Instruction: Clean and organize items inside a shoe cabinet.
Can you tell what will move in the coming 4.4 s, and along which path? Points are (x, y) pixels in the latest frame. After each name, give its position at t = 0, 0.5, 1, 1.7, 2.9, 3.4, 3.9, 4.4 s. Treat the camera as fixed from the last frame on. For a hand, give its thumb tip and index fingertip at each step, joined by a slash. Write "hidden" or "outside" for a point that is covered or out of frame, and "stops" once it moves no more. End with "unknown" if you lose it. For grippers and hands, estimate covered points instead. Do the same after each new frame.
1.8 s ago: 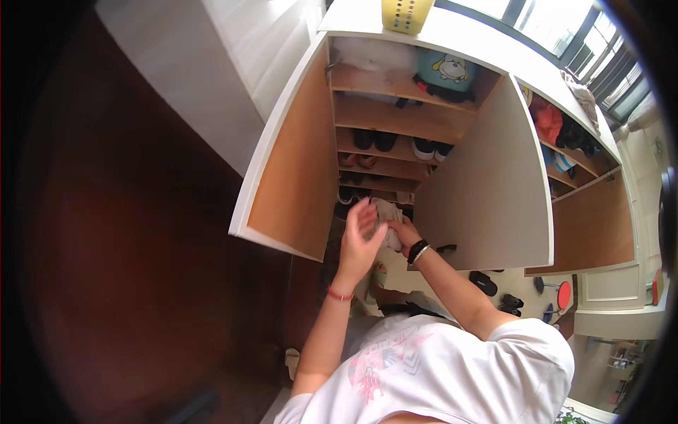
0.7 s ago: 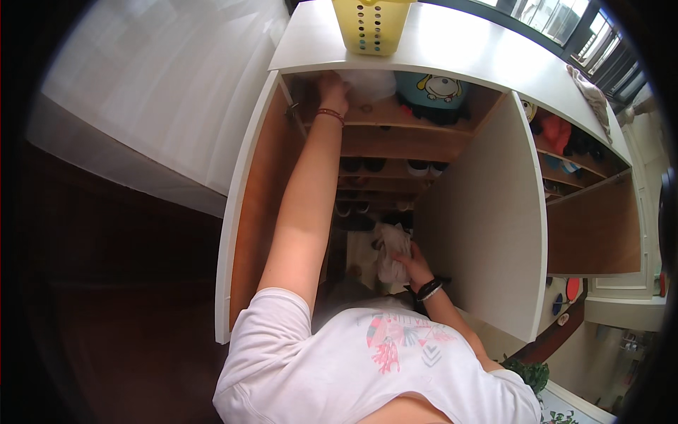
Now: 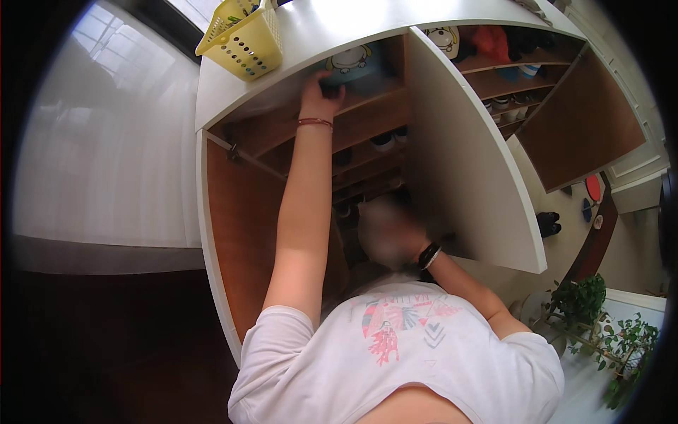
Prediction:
white cleaning cloth: (381, 230) (382, 226) (390, 223) (397, 132) (394, 106) (386, 187) (374, 182) (362, 178)
left hand: (329, 73)/(325, 73) (326, 77)/(327, 83) (334, 100)/(339, 105) (348, 109)/(316, 94) (350, 104)/(322, 89) (349, 88)/(341, 89) (363, 166)/(357, 155) (313, 128)/(303, 126)
right hand: (383, 229)/(390, 212) (385, 227)/(394, 211) (391, 223)/(402, 205) (392, 151)/(418, 130) (393, 119)/(415, 97) (383, 179)/(397, 164) (385, 121)/(391, 110) (364, 180)/(362, 168)

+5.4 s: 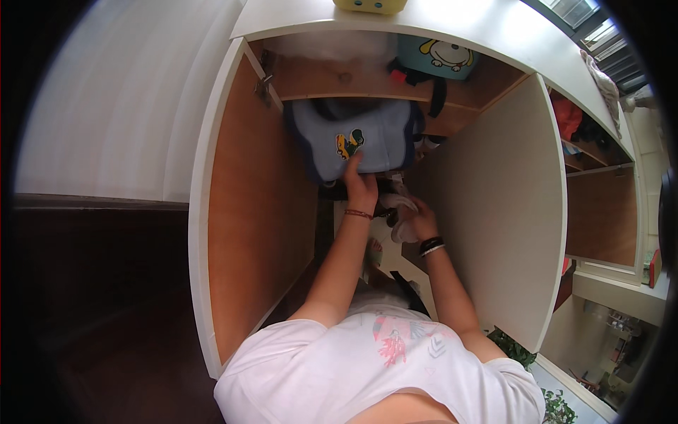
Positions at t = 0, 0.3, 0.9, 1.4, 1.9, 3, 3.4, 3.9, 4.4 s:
white cleaning cloth: (399, 212) (406, 212) (401, 246) (406, 241) hidden (395, 217) (403, 114) (353, 73) (359, 94)
blue rain boot: (352, 142) (350, 146) (360, 142) (359, 190) (342, 243) (305, 286) (283, 316) (298, 338) (311, 337)
blue rain boot: (337, 109) (333, 112) (350, 109) (398, 163) (405, 232) (320, 258) (292, 281) (311, 297) (325, 290)
left hand: (357, 152)/(352, 144) (347, 156)/(357, 144) (364, 155)/(363, 143) (353, 201)/(359, 189) (343, 257)/(354, 240) (307, 305)/(299, 292) (294, 323)/(292, 313) (306, 341)/(306, 332) (313, 342)/(314, 332)
right hand: (402, 206)/(406, 198) (409, 205)/(412, 198) (405, 239)/(405, 228) (403, 230)/(404, 219) (409, 227)/(397, 223) (396, 208)/(393, 206) (405, 113)/(412, 104) (358, 81)/(359, 74) (421, 47)/(427, 42)

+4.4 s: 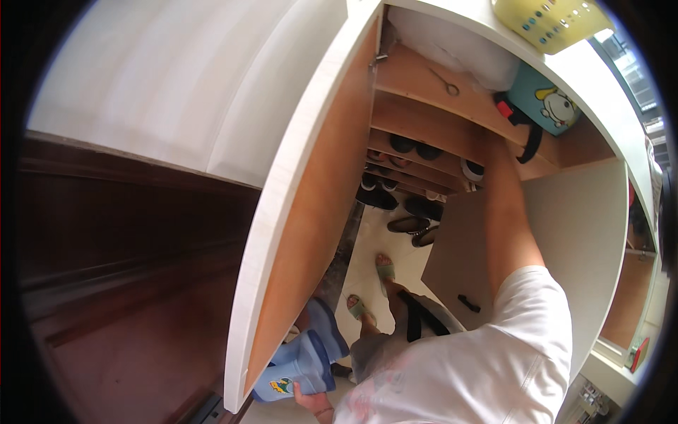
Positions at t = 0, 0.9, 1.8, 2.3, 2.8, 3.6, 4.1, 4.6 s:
white cleaning cloth: (395, 138) (397, 203) (328, 354) hidden hidden hidden hidden hidden
blue rain boot: (292, 376) (284, 362) (300, 373) (296, 415) outside (440, 418) (448, 391) (481, 392)
blue rain boot: (315, 334) (298, 339) (317, 396) (343, 402) (427, 423) (466, 421) (459, 422) outside
left hand: (293, 383)/(296, 371) (292, 371)/(293, 361) (296, 376)/(294, 358) (295, 407)/(297, 390) outside/(294, 416) (437, 395)/(435, 380) (447, 373)/(446, 365) (481, 387)/(477, 373)
right hand: (477, 93)/(484, 88) (405, 192)/(391, 185) (337, 382)/(330, 347) (338, 377)/(340, 358) (427, 404)/(445, 383) (489, 420)/(476, 401) (479, 423)/(471, 409) outside/(486, 421)

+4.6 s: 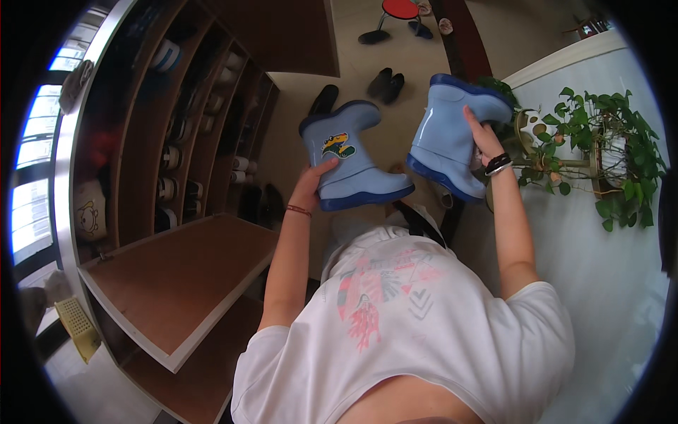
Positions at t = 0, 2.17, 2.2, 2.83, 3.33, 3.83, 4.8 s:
white cleaning cloth: hidden (479, 39) (482, 43) (489, 52) (478, 26) (413, 15) (352, 177)
blue rain boot: (345, 158) (417, 3) (417, 4) (406, 21) (408, 13) (408, 13) hidden
blue rain boot: (453, 136) outside outside (399, 7) (398, 2) (398, 2) hidden
left hand: (335, 160)/(336, 156) (406, 2)/(407, 7) (405, 3)/(406, 7) (390, 20)/(379, 21) (407, 37)/(407, 42) (413, 55)/(398, 56) (347, 178)/(339, 203)
right hand: (465, 108)/(458, 114) (484, 36)/(487, 42) (487, 39)/(490, 46) (491, 48)/(495, 53) (478, 29)/(481, 26) (425, 18)/(417, 13) (354, 152)/(324, 168)

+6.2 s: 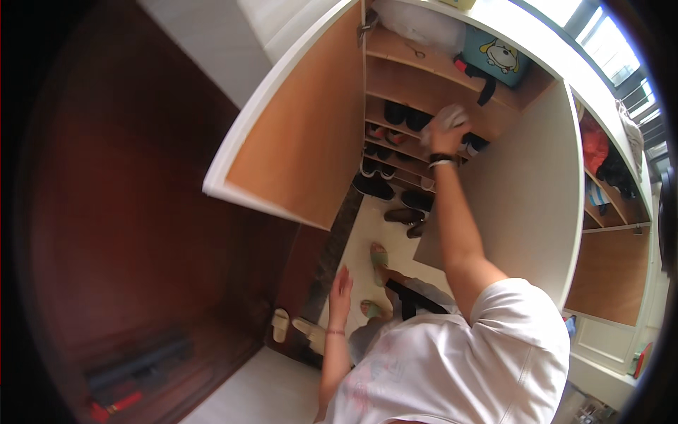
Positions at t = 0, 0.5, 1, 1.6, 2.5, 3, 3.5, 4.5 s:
white cleaning cloth: (443, 126) (412, 112) (380, 100) (379, 101) (381, 108) (382, 112) (453, 126) (504, 94)
left hand: (351, 277)/(345, 267) (324, 342)/(325, 342) (307, 320)/(311, 319) (307, 331)/(309, 330) (318, 316)/(319, 317) (327, 275)/(328, 270) (439, 97)/(424, 77) (449, 35)/(449, 32)
right hand: (431, 117)/(462, 116) (433, 98)/(441, 87) (394, 113)/(386, 101) (392, 104)/(384, 92) (417, 87)/(418, 86) (393, 121)/(380, 106) (471, 102)/(463, 99) (526, 83)/(515, 76)

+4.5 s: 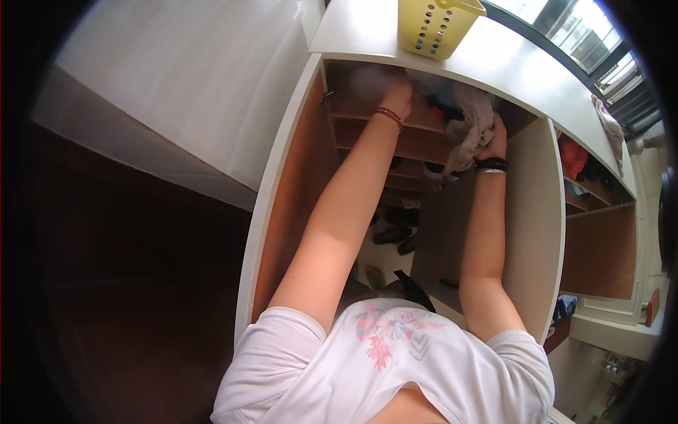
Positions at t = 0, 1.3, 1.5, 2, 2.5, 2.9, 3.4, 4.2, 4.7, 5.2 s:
white cleaning cloth: (468, 124) (403, 132) (422, 165) (429, 247) (423, 268) (431, 236) (480, 144) (445, 150) (460, 104) (442, 137)
teal cartoon helmet: (443, 95) (445, 103) (446, 113) (434, 165) (403, 203) (377, 239) (375, 265) (365, 256) (358, 264) (366, 260)
left hand: (403, 68)/(402, 62) (369, 64)/(359, 53) (384, 68)/(380, 69) (374, 107)/(381, 107) (366, 198)/(378, 183) (385, 237)/(374, 228) (378, 263)/(370, 255) (372, 257)/(363, 251) (359, 264)/(349, 264) (363, 253)/(360, 258)
right hand: (490, 108)/(477, 101) (418, 119)/(411, 109) (415, 140)/(412, 132) (427, 202)/(416, 198) (426, 234)/(414, 235) (447, 215)/(444, 210) (481, 138)/(482, 132) (457, 156)/(443, 135) (458, 58)/(464, 51) (437, 129)/(424, 116)

